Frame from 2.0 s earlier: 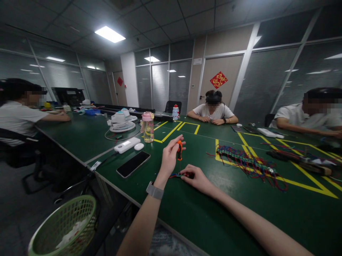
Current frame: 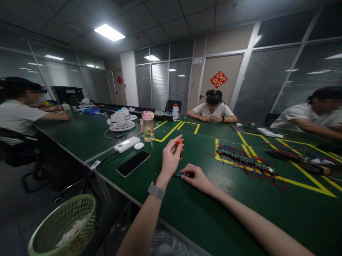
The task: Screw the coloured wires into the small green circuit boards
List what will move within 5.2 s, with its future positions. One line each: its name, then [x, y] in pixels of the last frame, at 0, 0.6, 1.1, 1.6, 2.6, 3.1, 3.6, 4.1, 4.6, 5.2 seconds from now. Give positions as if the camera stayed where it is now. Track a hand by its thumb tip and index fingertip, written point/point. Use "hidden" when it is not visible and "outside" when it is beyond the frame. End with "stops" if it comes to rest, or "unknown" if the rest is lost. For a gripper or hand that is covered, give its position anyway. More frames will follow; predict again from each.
orange-handled screwdriver: [181, 152] [181, 153] [180, 152] [180, 153] [182, 153] [178, 151] [172, 152] [172, 171] [171, 173] [172, 174]
left hand: [182, 144]/[183, 136] [182, 144]/[185, 137] [181, 144]/[183, 135] [184, 145]/[184, 137] [183, 145]/[183, 136] [182, 143]/[179, 136] [182, 152]/[183, 148] [175, 177]/[176, 175] [175, 179]/[177, 176] [176, 180]/[177, 179]
right hand: [182, 177]/[179, 174] [183, 177]/[180, 174] [184, 176]/[182, 176] [183, 176]/[182, 175] [184, 176]/[181, 177] [183, 177]/[179, 177] [183, 177]/[179, 177] [182, 175]/[180, 178] [184, 178]/[182, 181] [184, 179]/[183, 182]

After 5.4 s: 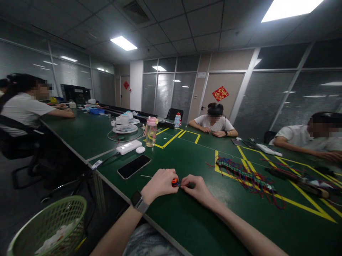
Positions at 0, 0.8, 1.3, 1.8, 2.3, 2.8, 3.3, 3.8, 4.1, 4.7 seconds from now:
orange-handled screwdriver: [173, 181] hidden hidden [187, 162] [187, 159] [185, 160] [181, 161] [183, 161] [184, 160] [186, 159]
left hand: [178, 186]/[177, 184] [186, 150]/[189, 152] [185, 150]/[189, 152] [194, 154]/[195, 150] [194, 154]/[195, 152] [186, 150]/[189, 147] [181, 149]/[186, 147] [187, 153]/[187, 148] [184, 151]/[187, 146] [192, 156]/[195, 151]

